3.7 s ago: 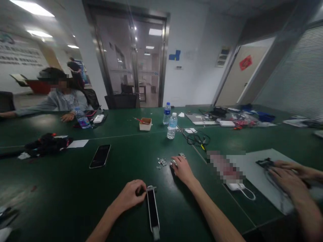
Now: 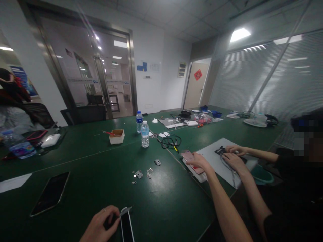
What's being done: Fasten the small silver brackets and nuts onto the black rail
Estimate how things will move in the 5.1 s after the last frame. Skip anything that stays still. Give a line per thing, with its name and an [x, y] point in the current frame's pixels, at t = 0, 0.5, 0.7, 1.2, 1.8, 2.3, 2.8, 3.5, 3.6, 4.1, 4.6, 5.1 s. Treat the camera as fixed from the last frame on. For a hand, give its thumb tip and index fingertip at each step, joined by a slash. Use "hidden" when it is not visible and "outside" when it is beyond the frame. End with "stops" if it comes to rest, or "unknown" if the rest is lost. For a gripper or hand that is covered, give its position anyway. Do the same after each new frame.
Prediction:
black rail with silver edges: [127, 226] [127, 227] [127, 227] [127, 227] [128, 229] [128, 233] [129, 235] [130, 238] [130, 237] [129, 236] [128, 228] [128, 226]

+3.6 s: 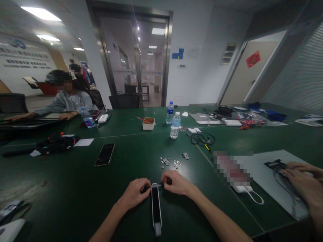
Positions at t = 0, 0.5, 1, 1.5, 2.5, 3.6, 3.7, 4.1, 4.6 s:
black rail with silver edges: [156, 206] [156, 206] [154, 199] [154, 198] [156, 205] stops
right hand: [167, 185]/[163, 184] [166, 187]/[164, 186] [174, 172]/[171, 172] [187, 160]/[184, 160] [165, 186]/[161, 186] [164, 188]/[160, 185] [164, 188]/[159, 186] [162, 188]/[158, 186] [172, 171]/[170, 168]

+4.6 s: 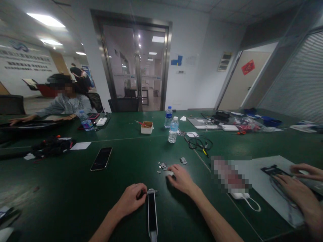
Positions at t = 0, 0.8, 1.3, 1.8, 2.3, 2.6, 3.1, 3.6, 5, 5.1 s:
small silver washer: hidden hidden hidden [176, 175] [170, 178] [160, 190] [158, 190] [156, 192] hidden hidden
right hand: [169, 176]/[167, 173] [179, 170]/[178, 171] [179, 171]/[179, 171] [179, 174]/[180, 175] [172, 179]/[170, 178] [163, 192]/[160, 192] [161, 191]/[159, 191] [158, 195]/[157, 193] [179, 172]/[179, 172] [179, 172]/[178, 172]

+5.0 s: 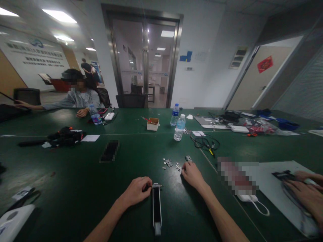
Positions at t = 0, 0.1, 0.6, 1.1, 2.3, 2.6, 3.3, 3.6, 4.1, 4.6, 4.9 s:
small silver washer: [180, 170] [180, 170] [179, 169] [164, 182] [162, 185] [162, 185] hidden hidden hidden hidden hidden
small silver washer: hidden hidden hidden hidden hidden hidden hidden [178, 166] [179, 168] [166, 178] [163, 185]
right hand: [184, 169]/[183, 169] [183, 169]/[183, 169] [182, 168]/[180, 168] [167, 183]/[165, 184] [166, 188]/[164, 187] [166, 188]/[163, 188] [166, 181]/[165, 179] [180, 167]/[176, 163] [181, 166]/[180, 167] [168, 178]/[166, 179] [166, 185]/[164, 187]

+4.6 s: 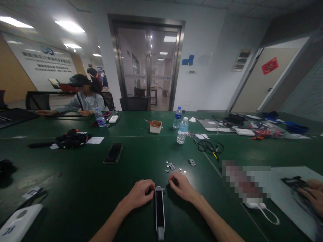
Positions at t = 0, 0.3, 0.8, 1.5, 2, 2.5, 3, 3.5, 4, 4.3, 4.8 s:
small silver washer: [169, 182] [166, 188] [166, 189] [164, 189] [164, 189] hidden hidden hidden hidden hidden hidden
small silver nut: hidden hidden hidden hidden hidden hidden hidden hidden hidden [165, 162] [167, 179]
right hand: [171, 181]/[169, 182] [169, 188]/[167, 190] [169, 191]/[167, 190] [166, 192]/[165, 190] [166, 191]/[166, 190] [177, 176]/[175, 174] [184, 172]/[180, 169] [176, 170]/[171, 166] [167, 161]/[167, 160] [167, 160]/[166, 161] [170, 180]/[168, 180]

